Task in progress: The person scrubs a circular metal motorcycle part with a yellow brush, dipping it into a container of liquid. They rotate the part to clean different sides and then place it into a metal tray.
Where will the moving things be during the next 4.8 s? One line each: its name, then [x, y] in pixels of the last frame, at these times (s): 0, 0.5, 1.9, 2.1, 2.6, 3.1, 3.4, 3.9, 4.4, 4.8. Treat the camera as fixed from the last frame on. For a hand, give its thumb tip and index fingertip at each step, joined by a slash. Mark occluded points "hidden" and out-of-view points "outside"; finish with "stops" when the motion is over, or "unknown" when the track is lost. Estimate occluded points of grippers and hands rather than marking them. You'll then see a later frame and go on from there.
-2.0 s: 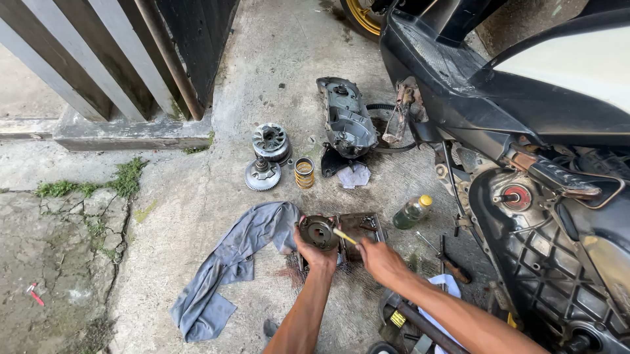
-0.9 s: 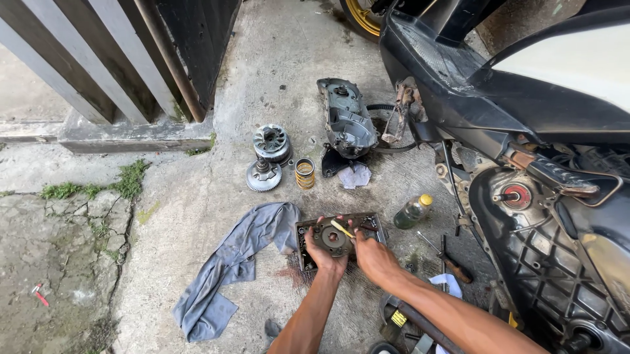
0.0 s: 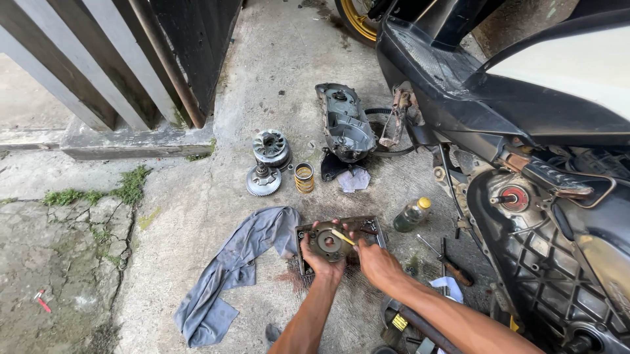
circular metal motorcycle part: [330, 242] [330, 240] [322, 246] [320, 247] [318, 247] [320, 246] [318, 247] [324, 248] [319, 244] [315, 241]
yellow brush: [344, 238] [343, 235] [352, 235] [347, 241] [360, 239] [355, 235] [360, 235] [341, 237] [344, 238] [347, 235]
left hand: [308, 234]/[318, 222] [306, 233]/[316, 222] [306, 228]/[327, 224] [304, 226]/[327, 222] [305, 225]/[328, 223] [305, 226]/[328, 223] [303, 227]/[326, 223] [309, 228]/[332, 224] [301, 222]/[325, 217] [297, 221]/[321, 215]
right hand: [360, 249]/[363, 251] [355, 248]/[358, 251] [369, 244]/[367, 246] [363, 245]/[363, 248] [377, 242]/[378, 247] [372, 238]/[373, 246] [376, 239]/[379, 246] [357, 245]/[359, 249] [361, 245]/[360, 248] [365, 241]/[363, 247]

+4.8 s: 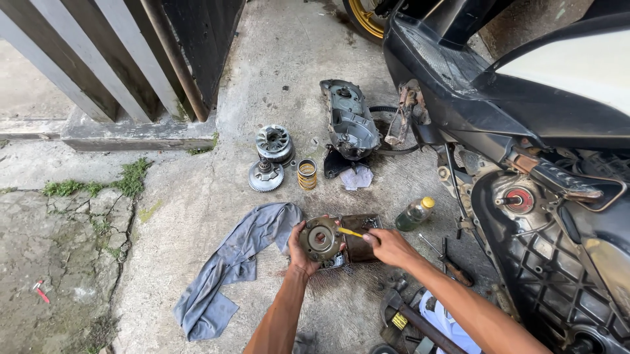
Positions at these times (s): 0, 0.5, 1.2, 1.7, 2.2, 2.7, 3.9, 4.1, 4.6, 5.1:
circular metal motorcycle part: [320, 239] [318, 238] [323, 234] [320, 236] [326, 236] [328, 238] [323, 240] [319, 238] [325, 242] [336, 241]
yellow brush: [351, 233] [359, 232] [351, 223] [342, 230] [343, 223] [345, 226] [360, 236] [388, 251] [368, 237] [350, 236]
left hand: [302, 218]/[325, 212] [300, 218]/[323, 212] [300, 218]/[317, 215] [297, 222]/[313, 218] [305, 220]/[322, 217] [306, 217]/[327, 217] [307, 218]/[325, 217] [298, 219]/[317, 218] [307, 225]/[324, 221] [315, 224]/[333, 219]
right hand: [370, 240]/[368, 246] [376, 232]/[379, 237] [363, 241]/[355, 228] [355, 254]/[348, 242] [358, 244]/[349, 232] [362, 248]/[351, 237] [384, 247]/[367, 239] [404, 271]/[401, 264] [385, 248]/[379, 245] [366, 251]/[361, 249]

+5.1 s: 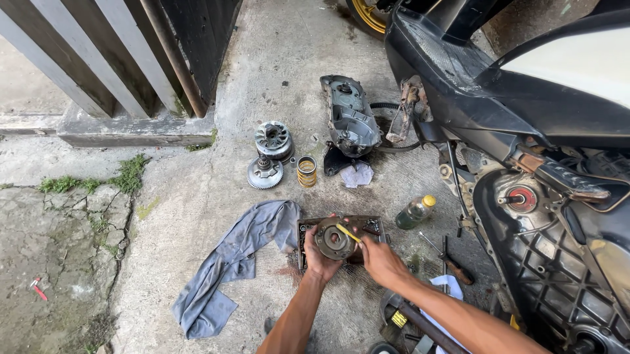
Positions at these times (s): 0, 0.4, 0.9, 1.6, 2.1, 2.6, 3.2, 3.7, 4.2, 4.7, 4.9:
circular metal motorcycle part: [335, 238] [331, 238] [328, 238] [320, 234] stops
yellow brush: [348, 233] [349, 235] [346, 249] [348, 240] [342, 247] [342, 238] [343, 239] [341, 243] [344, 237] [341, 249] [344, 240]
left hand: [314, 222]/[332, 216] [310, 220]/[329, 212] [309, 215]/[329, 218] [298, 225]/[313, 211] [297, 230]/[308, 215] [298, 230]/[309, 214] [294, 231]/[304, 215] [292, 230]/[302, 212] [295, 233]/[304, 216] stops
right hand: [365, 248]/[360, 246] [366, 249]/[361, 252] [366, 257]/[362, 259] [363, 255]/[360, 257] [355, 264]/[352, 266] [358, 254]/[355, 257] [355, 255]/[355, 262] [350, 261]/[351, 270] [352, 251]/[352, 265] [346, 264]/[347, 281] [350, 255]/[350, 270]

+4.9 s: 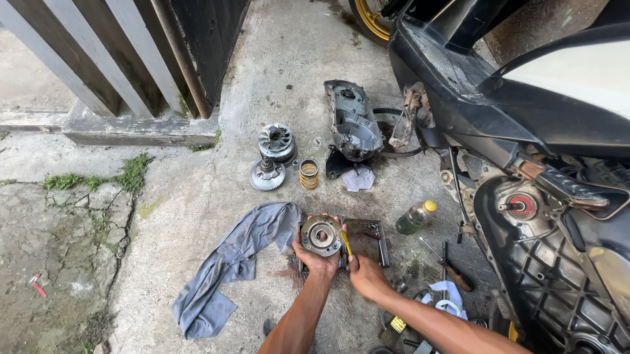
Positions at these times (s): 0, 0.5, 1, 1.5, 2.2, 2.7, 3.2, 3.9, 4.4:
circular metal motorcycle part: [322, 235] [328, 233] [329, 234] [334, 236] [327, 236] [334, 242] [325, 239] stops
yellow brush: [346, 243] [345, 246] [355, 247] [345, 250] [348, 248] [357, 237] [387, 250] [377, 240] [350, 246]
left hand: [299, 232]/[310, 216] [310, 214]/[331, 209] [311, 215]/[330, 209] [317, 218]/[336, 211] [306, 219]/[327, 211] [315, 225]/[336, 220] [304, 223]/[324, 217] stops
right hand: [352, 259]/[352, 274] [365, 257]/[362, 264] [378, 255]/[374, 260] [366, 257]/[361, 261] [368, 256]/[364, 263] [374, 241]/[374, 243] [396, 261]/[398, 257] [391, 253]/[388, 252] [367, 250]/[363, 250]

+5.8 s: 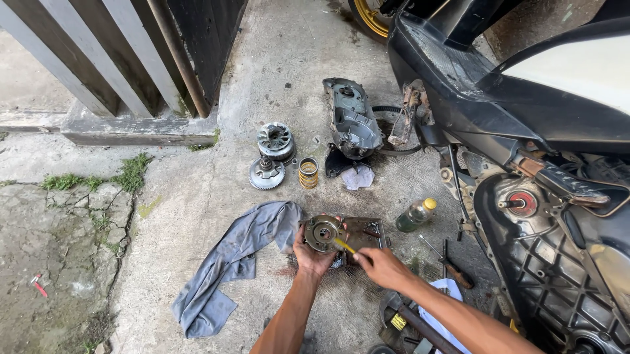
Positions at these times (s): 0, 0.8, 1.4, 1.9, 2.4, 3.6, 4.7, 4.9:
right hand: [360, 260]/[356, 260] [366, 250]/[362, 250] [374, 244]/[366, 245] [362, 251]/[361, 252] [373, 245]/[372, 245] [374, 242]/[370, 244] [369, 246]/[367, 246] [363, 253]/[360, 255]

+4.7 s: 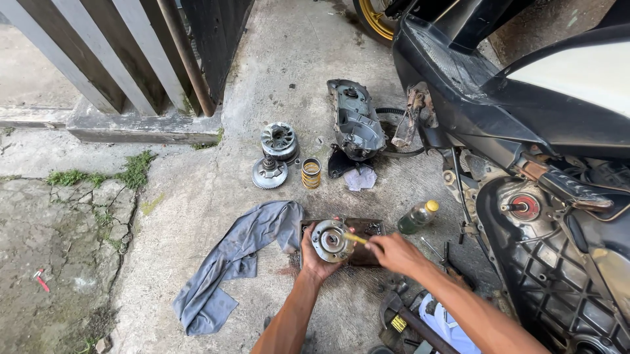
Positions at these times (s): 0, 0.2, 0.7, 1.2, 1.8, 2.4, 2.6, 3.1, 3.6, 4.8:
yellow brush: [356, 239] [349, 248] [348, 245] [347, 248] [346, 250] [387, 259] [387, 262] [385, 255] [355, 242] [351, 243]
left hand: [312, 220]/[336, 216] [309, 220]/[333, 214] [307, 217]/[334, 220] [308, 216]/[334, 216] [304, 219]/[326, 219] [302, 218]/[325, 217] [303, 223]/[322, 213] [300, 221]/[321, 215] [302, 223]/[322, 216] [303, 218]/[327, 218]
right hand: [372, 248]/[370, 249] [367, 255]/[363, 257] [365, 255]/[362, 253] [363, 258]/[360, 256] [363, 258]/[358, 259] [398, 266]/[398, 258] [398, 279]/[399, 280] [391, 264]/[396, 267] [372, 244]/[372, 245] [369, 249]/[368, 249]

